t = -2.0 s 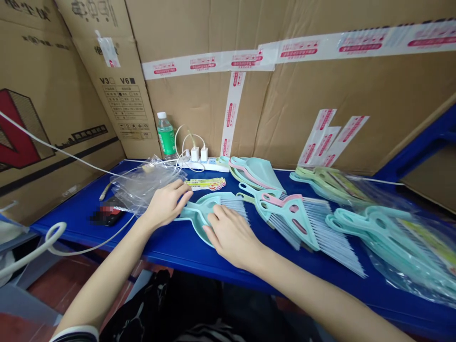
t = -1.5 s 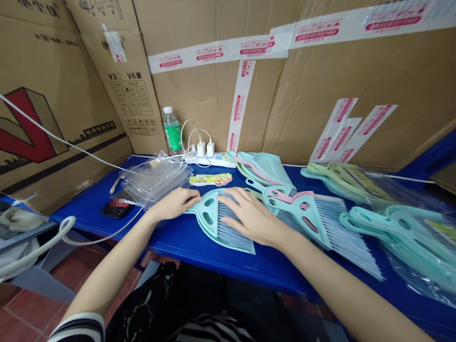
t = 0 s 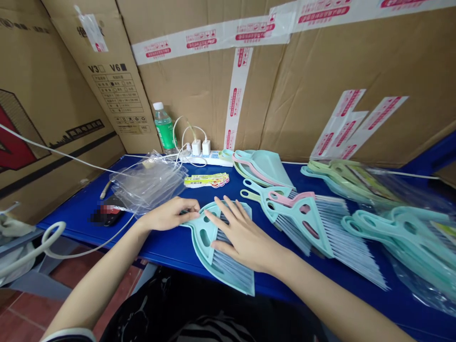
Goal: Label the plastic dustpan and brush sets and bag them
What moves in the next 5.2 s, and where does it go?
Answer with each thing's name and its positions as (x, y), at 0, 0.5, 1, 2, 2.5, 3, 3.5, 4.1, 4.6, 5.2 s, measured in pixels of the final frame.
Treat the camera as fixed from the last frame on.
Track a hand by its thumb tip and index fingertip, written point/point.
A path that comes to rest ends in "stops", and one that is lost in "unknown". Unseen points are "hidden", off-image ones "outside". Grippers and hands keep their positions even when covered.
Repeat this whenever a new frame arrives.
mint green dustpan and brush set: (218, 243) (218, 239) (216, 238) (217, 234) (218, 236) (218, 236) (218, 236) (218, 236) (215, 234) (215, 226)
yellow-green label card: (207, 180) (207, 180) (207, 180) (210, 180) (216, 210) (231, 232) (233, 234) (230, 250) (225, 238) (231, 224)
left hand: (201, 215)/(193, 221) (200, 213)/(193, 219) (201, 187)/(200, 189) (197, 183)/(201, 183) (209, 190)/(215, 197) (224, 217)/(229, 226) (220, 212)/(227, 219) (193, 184)/(198, 180) (162, 181)/(166, 178) (161, 182)/(161, 178)
right hand: (207, 246)/(202, 213) (210, 241)/(207, 208) (211, 241)/(208, 208) (213, 235)/(211, 204) (234, 193)/(229, 170) (233, 213)/(221, 194) (238, 210)/(229, 182) (209, 245)/(202, 211) (206, 253)/(200, 227) (206, 264)/(207, 252)

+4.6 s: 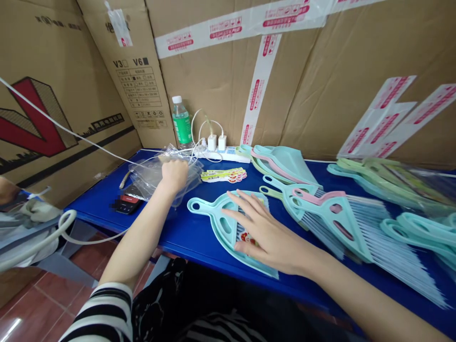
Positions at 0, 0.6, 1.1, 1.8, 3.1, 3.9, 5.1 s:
mint green dustpan and brush set: (237, 226) (237, 219) (242, 214) (245, 210) (241, 214) (235, 209) (234, 207)
yellow-green label card: (248, 231) (254, 217) (261, 212) (266, 210) (256, 221) (244, 215) (242, 209)
clear plastic bag: (162, 178) (163, 178) (169, 181) (179, 186) (185, 196) (178, 190) (180, 195)
right hand: (227, 245)/(219, 219) (226, 257)/(227, 244) (227, 244)/(229, 234) (230, 238)/(230, 229) (245, 232)/(242, 200) (249, 261)/(239, 203) (257, 204)/(250, 187)

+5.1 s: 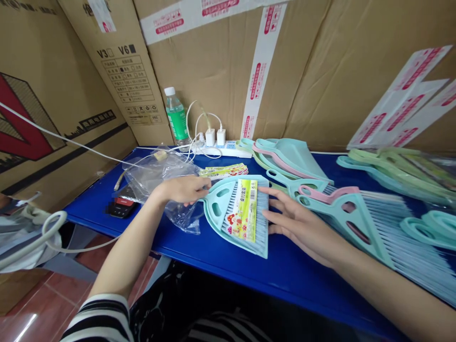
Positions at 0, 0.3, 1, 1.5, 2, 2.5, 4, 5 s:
mint green dustpan and brush set: (234, 209) (237, 211) (244, 207) (243, 207) (243, 206) (241, 208) (217, 203) (219, 216)
yellow-green label card: (243, 210) (247, 211) (252, 206) (252, 207) (252, 206) (253, 208) (224, 204) (222, 220)
clear plastic bag: (175, 198) (178, 197) (190, 201) (195, 198) (204, 203) (211, 208) (222, 212) (223, 232)
left hand: (207, 194)/(205, 196) (203, 187)/(209, 191) (224, 188)/(232, 187) (194, 165)/(193, 170) (190, 174)/(189, 183) (199, 187)/(199, 190) (184, 181)/(200, 184) (194, 176)/(192, 182)
right hand: (259, 206)/(251, 186) (258, 209)/(253, 184) (262, 205)/(260, 178) (262, 204)/(262, 177) (263, 203)/(263, 176) (262, 204)/(258, 179) (272, 227)/(244, 230) (271, 217)/(260, 223)

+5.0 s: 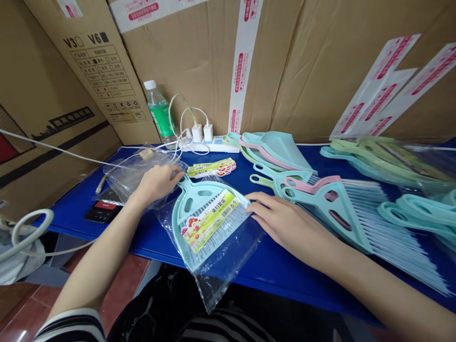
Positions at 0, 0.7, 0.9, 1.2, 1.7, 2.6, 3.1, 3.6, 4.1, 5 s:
mint green dustpan and brush set: (207, 215) (217, 203) (221, 199) (222, 199) (224, 197) (226, 195) (227, 195) stops
yellow-green label card: (210, 219) (219, 209) (223, 205) (224, 205) (232, 203) (229, 203) (229, 203) (230, 203) (232, 199) (231, 199)
clear plastic bag: (211, 231) (222, 221) (224, 216) (225, 215) (228, 213) (229, 208) (229, 204) (229, 202) (230, 196) (230, 195)
left hand: (180, 174)/(179, 181) (206, 187)/(214, 177) (210, 186)/(217, 175) (211, 230)/(214, 207) (189, 285)/(228, 231) (205, 236)/(203, 234) (200, 220)/(195, 227) (203, 213)/(200, 222) (206, 207)/(199, 213) (211, 211)/(204, 217)
right hand: (257, 211)/(247, 218) (263, 222)/(258, 228) (263, 224)/(266, 234) (265, 224)/(265, 233) (266, 223)/(266, 234) (253, 215)/(254, 223) (258, 223)/(267, 235) (252, 244)/(261, 237) (255, 218)/(261, 233) (254, 214)/(261, 227)

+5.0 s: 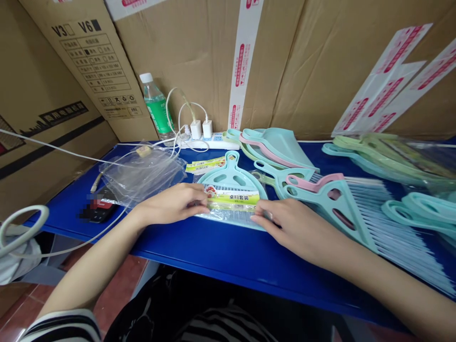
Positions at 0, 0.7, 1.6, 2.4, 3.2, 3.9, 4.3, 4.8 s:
left hand: (211, 210)/(203, 216) (208, 207)/(202, 213) (197, 196)/(208, 196) (203, 205)/(221, 210) (186, 193)/(196, 203) (197, 199)/(192, 204) (195, 198)/(193, 203) (212, 213)/(234, 211)
right hand: (255, 213)/(262, 226) (260, 211)/(246, 208) (235, 228)/(226, 211) (240, 217)/(237, 212) (264, 209)/(268, 225) (259, 210)/(263, 217) (258, 209)/(262, 217) (242, 218)/(235, 220)

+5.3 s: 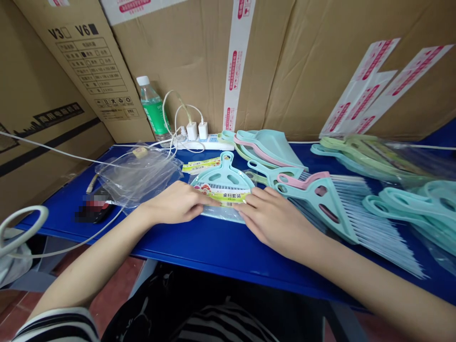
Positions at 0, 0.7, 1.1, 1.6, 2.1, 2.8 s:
mint green dustpan and brush set: (224, 189) (224, 191) (222, 190) (219, 190) (224, 189) (216, 209)
yellow-green label card: (224, 196) (223, 197) (221, 197) (218, 195) (223, 192) (223, 219)
clear plastic bag: (224, 192) (223, 194) (221, 193) (219, 192) (224, 191) (214, 213)
left hand: (198, 204)/(219, 206) (185, 191)/(194, 203) (194, 196)/(190, 201) (184, 201)/(180, 198) (192, 208)/(183, 200) (193, 165)/(191, 163)
right hand: (241, 211)/(237, 214) (253, 204)/(258, 215) (255, 205)/(255, 211) (247, 204)/(251, 199) (245, 195)/(252, 164) (248, 210)/(235, 169)

